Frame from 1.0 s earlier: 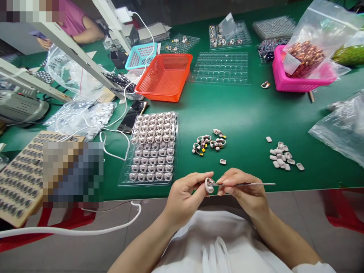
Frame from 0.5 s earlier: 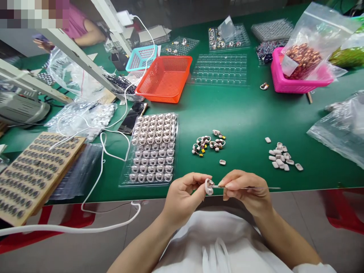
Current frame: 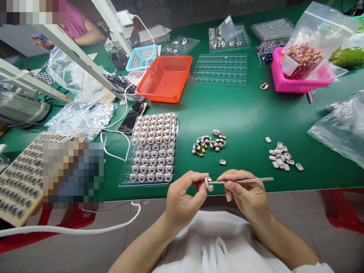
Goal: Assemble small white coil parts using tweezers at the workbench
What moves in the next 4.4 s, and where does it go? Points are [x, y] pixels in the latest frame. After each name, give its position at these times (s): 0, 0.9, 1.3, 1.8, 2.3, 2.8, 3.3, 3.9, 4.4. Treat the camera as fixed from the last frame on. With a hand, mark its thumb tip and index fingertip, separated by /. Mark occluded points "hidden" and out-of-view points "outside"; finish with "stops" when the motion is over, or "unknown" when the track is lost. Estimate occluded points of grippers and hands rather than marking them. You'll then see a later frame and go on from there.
white ring-shaped earbud part: [209, 184] [209, 186] [208, 186] [209, 183] [213, 183] [216, 188] [216, 188] [211, 186] [212, 184]
metal tweezers: [242, 180] [242, 180] [259, 182] [229, 181] [232, 177] [232, 175] [232, 177] [224, 171] [224, 172]
left hand: [204, 182]/[209, 178] [205, 182]/[210, 181] [206, 184]/[209, 183] [214, 181]/[213, 178] [211, 184]/[216, 175] [215, 187]/[221, 181] [215, 189]/[220, 185] [213, 184]/[215, 178] [214, 182]/[215, 177]
right hand: [226, 184]/[228, 179] [229, 185]/[230, 180] [240, 179]/[228, 183] [211, 187]/[212, 181] [215, 181]/[215, 181] [216, 184]/[220, 184] [219, 185]/[225, 187] [218, 187]/[219, 183] [216, 186]/[219, 189]

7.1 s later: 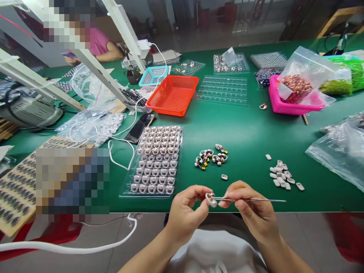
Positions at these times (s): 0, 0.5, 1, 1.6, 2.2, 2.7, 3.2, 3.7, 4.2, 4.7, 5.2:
white ring-shaped earbud part: [211, 200] [210, 199] [211, 201] [215, 212] [220, 195] [220, 191] [210, 190] [210, 194] [210, 193] [214, 198] [216, 199]
metal tweezers: [249, 199] [248, 198] [242, 190] [247, 201] [268, 175] [277, 163] [259, 198] [215, 212] [235, 190] stops
small white cap: hidden hidden hidden hidden hidden hidden [242, 195] [230, 195] [218, 195] stops
left hand: [212, 200]/[212, 196] [210, 200]/[211, 195] [212, 204]/[212, 197] [218, 213]/[218, 210] [225, 194]/[223, 195] [225, 189]/[224, 191] [216, 188]/[216, 187] [213, 192]/[214, 189] [216, 192]/[215, 189] [212, 195]/[217, 193] [211, 196]/[219, 192]
right hand: [238, 203]/[232, 200] [239, 202]/[232, 198] [237, 193]/[231, 192] [237, 210]/[229, 213] [308, 181]/[290, 173] [284, 165]/[277, 167] [244, 195]/[239, 193] [219, 198]/[214, 189] [222, 195]/[221, 195] stops

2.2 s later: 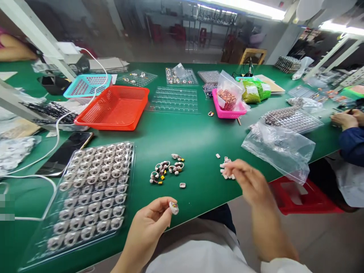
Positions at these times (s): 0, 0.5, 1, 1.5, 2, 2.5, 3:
white ring-shaped earbud part: [173, 207] [174, 202] [160, 206] [160, 211] [160, 209] [165, 213] [167, 214]
metal tweezers: [214, 173] [223, 160] [205, 197] [165, 229] [184, 197] stops
small white cap: hidden hidden [192, 199] [181, 204] [169, 208] stops
left hand: [178, 204]/[178, 205] [177, 199]/[178, 200] [165, 202]/[167, 201] [162, 207]/[165, 203] [165, 206]/[166, 203] [164, 211]/[169, 206] [163, 212]/[170, 204]
right hand: [234, 170]/[224, 168] [228, 160]/[224, 163] [194, 198]/[189, 198] [172, 210]/[161, 205] [173, 207]/[172, 207] stops

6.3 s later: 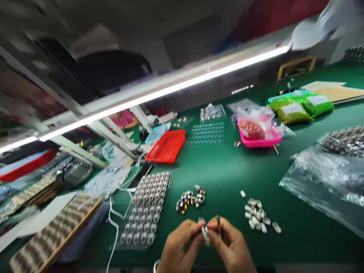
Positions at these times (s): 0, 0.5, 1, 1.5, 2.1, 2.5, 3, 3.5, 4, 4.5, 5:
white ring-shaped earbud part: [205, 235] [190, 248] [180, 250] [180, 249] [183, 244] [185, 242] [185, 241] [185, 239] [191, 230] [192, 240] [189, 243]
metal tweezers: [219, 226] [206, 252] [194, 260] [185, 262] [188, 259] [194, 253] [200, 241] [200, 241] [210, 240] [202, 238] [199, 232]
small white cap: hidden hidden [183, 244] [181, 243] [185, 239] [188, 238] [189, 236] [188, 236] [198, 233] [202, 226] [202, 226]
left hand: [204, 240]/[209, 230] [185, 252]/[189, 236] [178, 252]/[180, 234] [179, 245]/[185, 239] [184, 240]/[187, 237] [185, 236]/[188, 233] [184, 237]/[186, 232] [184, 234]/[187, 231] [191, 226]/[194, 225] [190, 235]/[192, 235] [188, 245]/[187, 238]
right hand: [209, 234]/[205, 238] [197, 251]/[190, 246] [193, 253]/[180, 245] [190, 255]/[178, 246] [191, 249]/[183, 244] [194, 248]/[188, 243] [192, 241]/[190, 237] [194, 241]/[188, 239] [205, 237]/[202, 237] [198, 240]/[194, 237] [189, 241]/[190, 240]

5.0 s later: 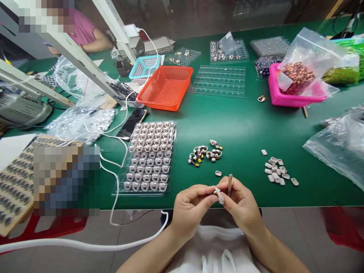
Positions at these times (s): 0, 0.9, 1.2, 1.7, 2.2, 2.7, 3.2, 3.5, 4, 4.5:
white ring-shaped earbud part: [219, 196] [205, 193] [206, 192] [208, 195] [208, 193] [209, 196] [217, 196] [211, 191] [204, 184] [210, 189]
metal tweezers: [230, 186] [258, 207] [251, 209] [253, 202] [254, 206] [256, 207] [257, 231] [258, 181] [215, 175] [227, 181]
small white cap: [218, 173] [218, 173] [218, 173] [218, 173] [218, 173] [218, 173] [218, 173] [218, 173] [217, 180] [216, 188]
left hand: [218, 197]/[217, 191] [210, 189]/[207, 187] [211, 189]/[207, 187] [213, 192]/[210, 188] [212, 191]/[209, 187] [215, 193]/[211, 188] [218, 194]/[218, 191] [213, 190]/[214, 191] [205, 182]/[206, 182] [212, 188]/[211, 184]
right hand: [219, 193]/[218, 192] [249, 211]/[240, 200] [238, 211]/[234, 202] [242, 204]/[235, 199] [240, 207]/[235, 199] [241, 208]/[234, 203] [241, 220]/[228, 222] [253, 184]/[241, 179] [222, 174]/[218, 177] [214, 191]/[215, 191]

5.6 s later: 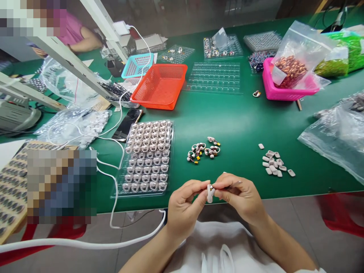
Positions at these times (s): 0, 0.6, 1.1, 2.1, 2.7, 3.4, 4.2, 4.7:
metal tweezers: [233, 185] [232, 183] [231, 186] [228, 191] [231, 191] [230, 186] [231, 187] [229, 185]

